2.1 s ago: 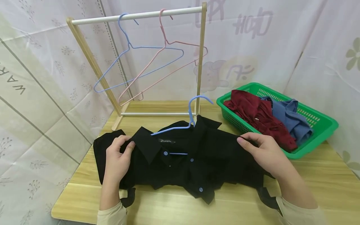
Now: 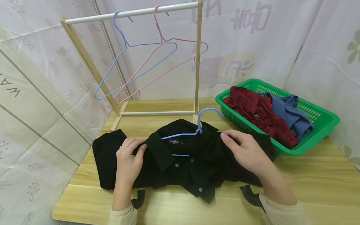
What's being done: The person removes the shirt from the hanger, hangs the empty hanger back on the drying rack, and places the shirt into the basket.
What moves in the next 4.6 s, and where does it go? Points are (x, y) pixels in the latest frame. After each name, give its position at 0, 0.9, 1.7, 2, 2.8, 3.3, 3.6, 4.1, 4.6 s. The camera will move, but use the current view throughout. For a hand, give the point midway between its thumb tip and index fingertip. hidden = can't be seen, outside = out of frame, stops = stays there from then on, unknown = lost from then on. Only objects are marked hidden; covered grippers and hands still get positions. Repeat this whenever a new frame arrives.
blue hanger: (198, 139) (197, 137) (200, 138) (197, 139) (204, 140) (204, 141) (210, 141) (216, 138) (211, 136)
left hand: (152, 143) (146, 144) (146, 145) (138, 147) (143, 147) (136, 146) (141, 148) (129, 143) (124, 144)
right hand: (228, 136) (238, 140) (234, 136) (238, 142) (234, 139) (239, 140) (243, 145) (245, 140) (240, 137)

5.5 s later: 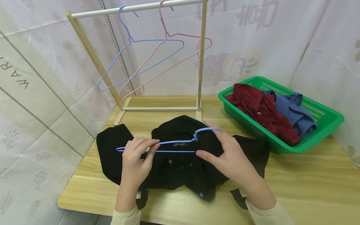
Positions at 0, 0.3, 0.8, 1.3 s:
blue hanger: (192, 143) (191, 143) (162, 139) (136, 138)
left hand: (165, 143) (160, 143) (134, 140) (108, 142)
right hand: (208, 137) (208, 142) (216, 138) (222, 134)

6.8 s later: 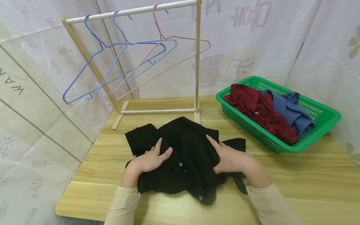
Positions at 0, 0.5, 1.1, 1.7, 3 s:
black button-up shirt: (186, 161) (185, 156) (192, 142) (190, 155) (193, 160)
left hand: (172, 144) (200, 141) (208, 157) (218, 183) (194, 171)
right hand: (217, 152) (201, 155) (204, 159) (211, 144) (206, 154)

